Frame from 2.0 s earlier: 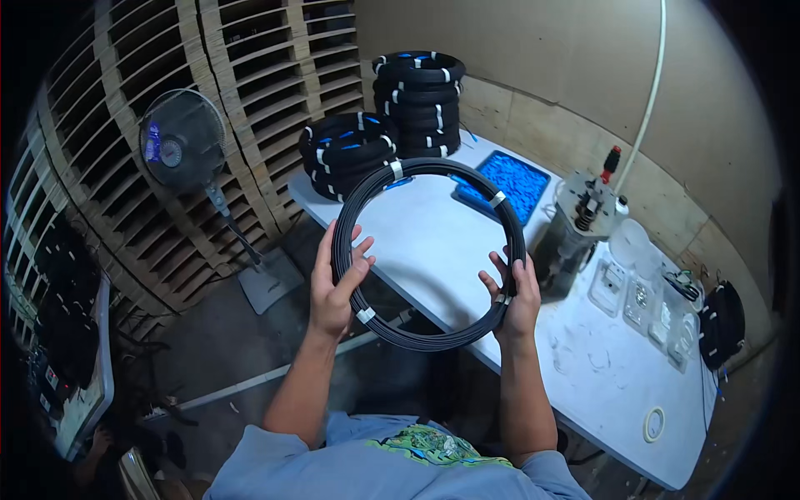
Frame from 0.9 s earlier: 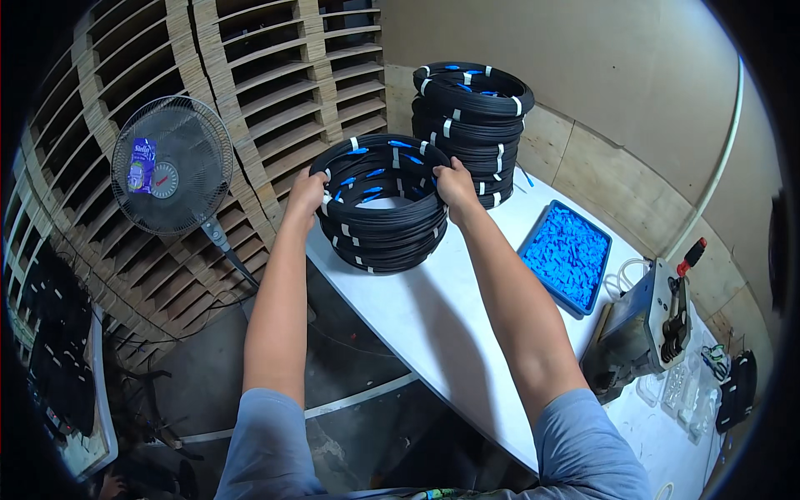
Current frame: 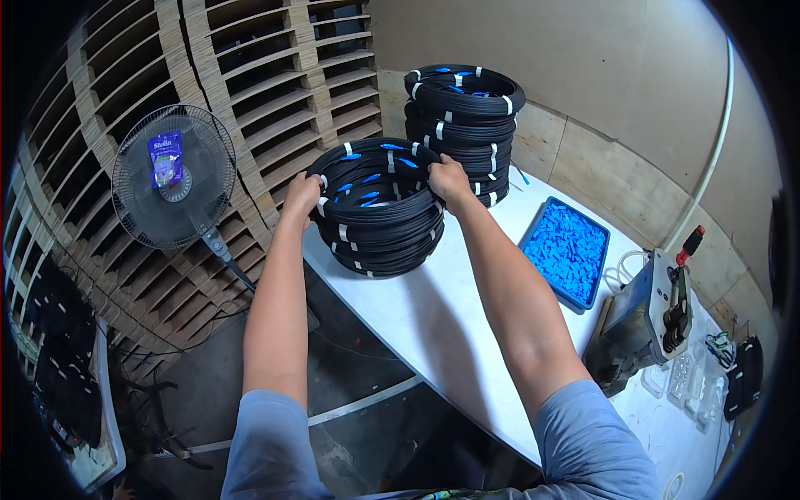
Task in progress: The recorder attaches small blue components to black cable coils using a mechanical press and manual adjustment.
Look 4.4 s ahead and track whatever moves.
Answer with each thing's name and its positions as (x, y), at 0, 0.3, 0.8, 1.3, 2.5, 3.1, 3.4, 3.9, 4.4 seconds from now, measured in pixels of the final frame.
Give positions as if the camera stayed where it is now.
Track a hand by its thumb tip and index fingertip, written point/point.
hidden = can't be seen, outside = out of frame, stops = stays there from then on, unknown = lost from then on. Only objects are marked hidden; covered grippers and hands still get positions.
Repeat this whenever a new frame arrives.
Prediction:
left hand: (318, 180)/(312, 177) (318, 180)/(315, 178) (323, 182)/(321, 178) (325, 183)/(323, 179) (707, 430)/(722, 403) (743, 393)/(741, 387) (747, 358)/(740, 347) (736, 360)/(733, 359) (753, 363)/(753, 343)

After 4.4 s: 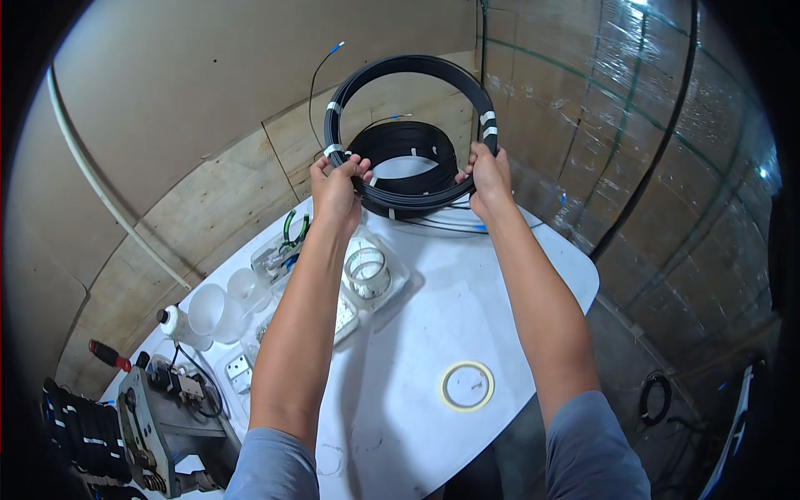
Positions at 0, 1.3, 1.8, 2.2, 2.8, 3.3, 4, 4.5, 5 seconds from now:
black cable coil with loose blue-tipped ends: (410, 132) (311, 338) (304, 385) (271, 368) (331, 344) (392, 368) outside (376, 471) (374, 452)
left hand: (357, 165)/(334, 155) (210, 385)/(232, 405) (192, 421)/(219, 442) (178, 397)/(193, 419) (242, 381)/(252, 402) (346, 413)/(366, 423) outside/(391, 476) (196, 402)/(208, 383) (203, 379)/(223, 382)
right hand: (472, 146)/(475, 147) (526, 444)/(536, 390) (545, 445)/(525, 432) (536, 408)/(520, 399) (531, 464)/(621, 426) (495, 428)/(533, 386) outside/(424, 499) outside/(522, 468) (517, 484)/(543, 428)

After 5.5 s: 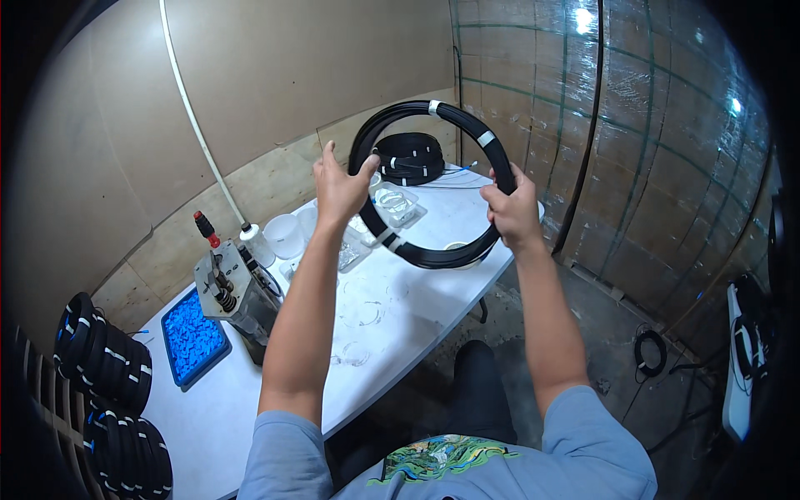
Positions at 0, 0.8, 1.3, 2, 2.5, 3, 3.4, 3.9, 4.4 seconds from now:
black cable coil with loose blue-tipped ends: (432, 185) (431, 188) (438, 207) (435, 192) (426, 210) (410, 252) (402, 301) (414, 279) (414, 277)
left hand: (369, 158)/(326, 145) (406, 169)/(400, 156) (397, 192)/(398, 171) (380, 189)/(368, 173) (365, 201)/(361, 199) (356, 241)/(344, 227) (353, 291)/(348, 286) (369, 274)/(357, 263) (368, 271)/(357, 264)
right hand: (481, 187)/(489, 179) (448, 195)/(461, 157) (464, 152)/(459, 114) (497, 164)/(504, 150) (485, 200)/(498, 172) (466, 233)/(470, 219) (449, 279)/(455, 274) (457, 255)/(454, 240) (453, 248)/(449, 238)

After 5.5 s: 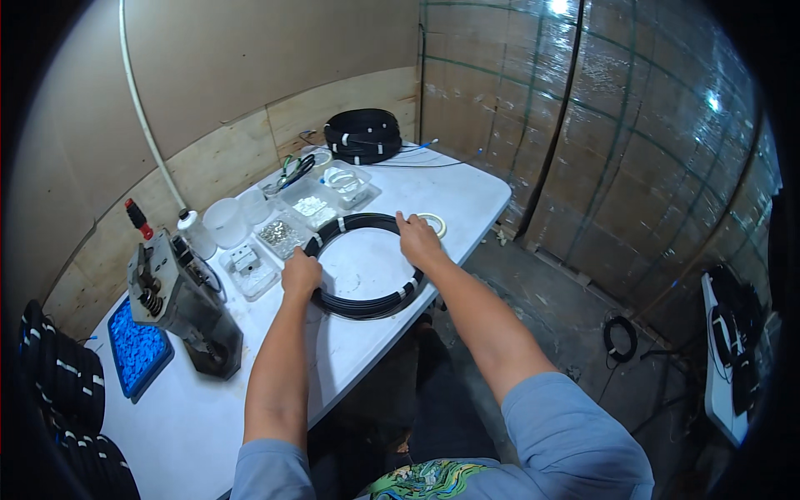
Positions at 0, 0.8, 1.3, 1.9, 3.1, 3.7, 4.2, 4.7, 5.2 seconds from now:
black cable coil with loose blue-tipped ends: (364, 265) (364, 266) (372, 265) (363, 276) (352, 290) stops
left hand: (312, 260)/(300, 256) (314, 261)/(303, 257) (295, 271)/(299, 279) (258, 330)/(255, 325) (211, 360)/(213, 356) stops
right hand: (409, 234)/(402, 217) (381, 221)/(388, 213) (309, 260)/(303, 260) (276, 312)/(280, 309) (248, 335)/(234, 332) (253, 341)/(232, 338) stops

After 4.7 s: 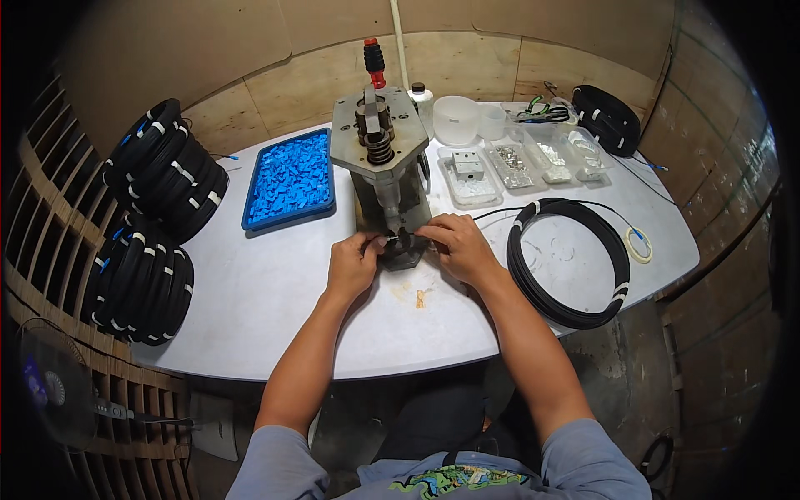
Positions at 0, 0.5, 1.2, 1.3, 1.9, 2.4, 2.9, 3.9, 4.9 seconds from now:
right hand: (441, 247)/(420, 232) (441, 248)/(421, 232) (439, 248)/(421, 233) (439, 248)/(421, 233) (440, 247)/(422, 231) (440, 250)/(422, 232) (440, 247)/(422, 232) (435, 244)/(422, 232) (427, 240)/(423, 229)

